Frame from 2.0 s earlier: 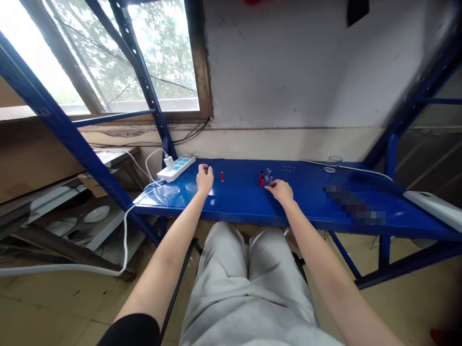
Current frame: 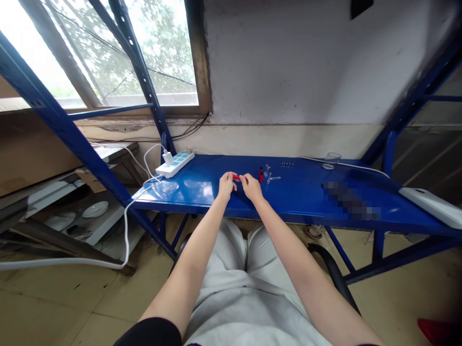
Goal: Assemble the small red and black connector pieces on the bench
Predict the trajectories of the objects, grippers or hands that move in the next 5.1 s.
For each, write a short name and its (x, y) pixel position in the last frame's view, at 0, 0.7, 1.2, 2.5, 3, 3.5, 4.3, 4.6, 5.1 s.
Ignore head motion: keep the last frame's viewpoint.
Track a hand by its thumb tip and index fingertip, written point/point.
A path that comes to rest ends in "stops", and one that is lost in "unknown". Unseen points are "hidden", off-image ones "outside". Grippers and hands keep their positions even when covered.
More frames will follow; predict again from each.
red connector sleeve: (235, 177) (235, 176) (234, 174) (261, 180) (262, 181) (262, 182) (231, 169) (233, 173) (233, 173)
left hand: (232, 171)/(236, 176) (231, 169)/(235, 175) (237, 172)/(235, 174) (264, 184)/(263, 185) (262, 186)/(262, 180) (260, 185)/(265, 181) (228, 171)/(227, 172) stops
right hand: (241, 177)/(241, 183) (240, 179)/(238, 178) (242, 179)/(239, 178) (268, 186)/(270, 187) (268, 187)/(270, 188) (268, 187)/(270, 189) (239, 175)/(240, 177) (240, 180)/(241, 181) (240, 182)/(241, 182)

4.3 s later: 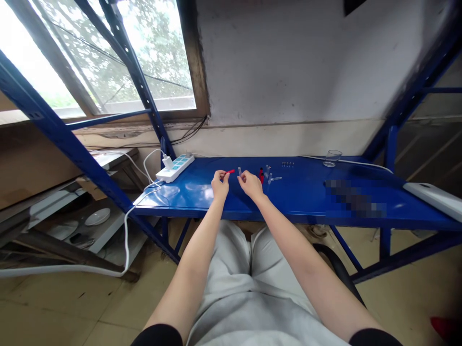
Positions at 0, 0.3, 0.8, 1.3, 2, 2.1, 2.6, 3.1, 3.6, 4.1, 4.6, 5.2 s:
red connector sleeve: (231, 172) (234, 176) (233, 176) (238, 179) (234, 180) (234, 180) (228, 180) (228, 179) (221, 175) stops
clear plastic connector insert: (240, 171) (240, 175) (239, 179) hidden hidden hidden hidden hidden hidden (222, 179) stops
left hand: (228, 174)/(227, 175) (230, 177)/(230, 176) (229, 177)/(229, 176) (236, 178)/(238, 174) (238, 182)/(237, 183) (239, 182)/(237, 183) (233, 180)/(231, 182) (229, 183)/(228, 183) (224, 179)/(222, 181) (222, 177)/(216, 174) (239, 171)/(241, 168) (261, 184)/(265, 175)
right hand: (239, 178)/(241, 179) (241, 182)/(242, 183) (241, 185)/(242, 184) (241, 184)/(243, 183) (239, 184)/(239, 184) (240, 184)/(239, 184) (240, 183)/(238, 183) (241, 183)/(238, 183) (241, 182)/(239, 183) (242, 181)/(239, 183) (251, 174)/(248, 175) (280, 179)/(278, 174)

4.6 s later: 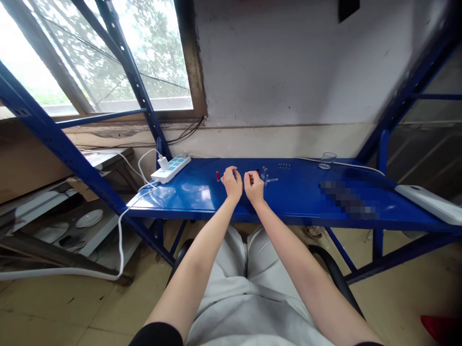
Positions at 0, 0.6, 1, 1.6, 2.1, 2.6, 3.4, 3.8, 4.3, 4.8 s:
red connector sleeve: (258, 181) (257, 181) (257, 181) (253, 180) (234, 176) (235, 177) stops
clear plastic connector insert: (273, 180) (273, 180) (272, 180) (279, 170) (249, 166) (244, 176) stops
left hand: (236, 172)/(237, 169) (257, 185)/(262, 176) (254, 185)/(258, 181) (250, 182)/(252, 181) (231, 178)/(230, 177) stops
right hand: (247, 175)/(244, 176) (276, 180)/(274, 176) (271, 182)/(268, 179) (279, 173)/(279, 172) (252, 170)/(251, 168) (248, 177)/(247, 175) stops

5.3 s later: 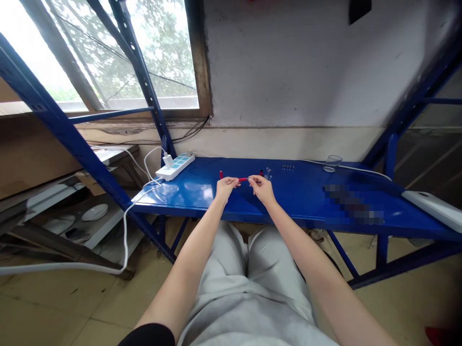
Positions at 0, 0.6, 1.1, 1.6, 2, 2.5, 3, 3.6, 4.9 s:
red connector sleeve: (243, 180) (244, 180) (243, 178) (244, 180) (244, 180) (243, 180) (244, 179) (246, 177) (229, 174)
left hand: (240, 179)/(238, 180) (242, 181)/(240, 180) (239, 178)/(238, 175) (240, 178)/(240, 176) (241, 179)/(241, 177) (245, 182)/(244, 179) (247, 181)/(246, 181) (248, 179)/(247, 177) (229, 173)/(230, 173)

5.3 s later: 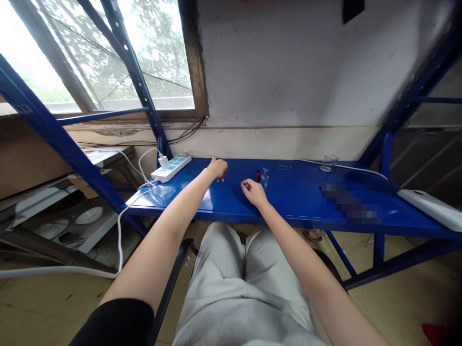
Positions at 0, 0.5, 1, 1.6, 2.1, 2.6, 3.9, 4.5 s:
black connector sleeve: hidden hidden hidden (256, 178) (258, 178) (247, 180) stops
left hand: (222, 175)/(225, 175) (224, 175)/(226, 175) (222, 176)/(226, 175) (250, 179)/(254, 169) (256, 183)/(260, 175) (244, 181)/(245, 180) (243, 182)/(243, 180) (247, 183)/(247, 180)
right hand: (243, 186)/(241, 186) (243, 186)/(241, 186) (243, 185)/(241, 186) (279, 172)/(277, 175) (267, 187)/(270, 185) (264, 185)/(266, 186) (261, 183)/(259, 184) (260, 183)/(257, 183)

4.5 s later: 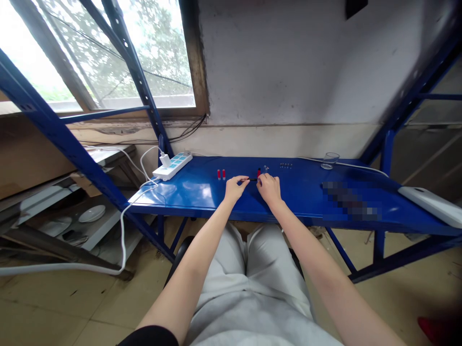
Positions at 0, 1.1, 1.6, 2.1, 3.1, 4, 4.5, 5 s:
black connector sleeve: (250, 179) (242, 168) (232, 173) stops
left hand: (248, 181)/(249, 178) (240, 164)/(241, 165) (229, 169)/(232, 171) (227, 170)/(230, 170) (228, 171)/(231, 170) (255, 177)/(258, 164) (257, 176)/(260, 174) (249, 180)/(248, 179)
right hand: (261, 181)/(259, 180) (257, 181)/(255, 174) (257, 182)/(254, 176) (257, 182)/(253, 177) (257, 182)/(254, 178) (271, 181)/(268, 177) (266, 183)/(263, 179) (259, 180)/(260, 177)

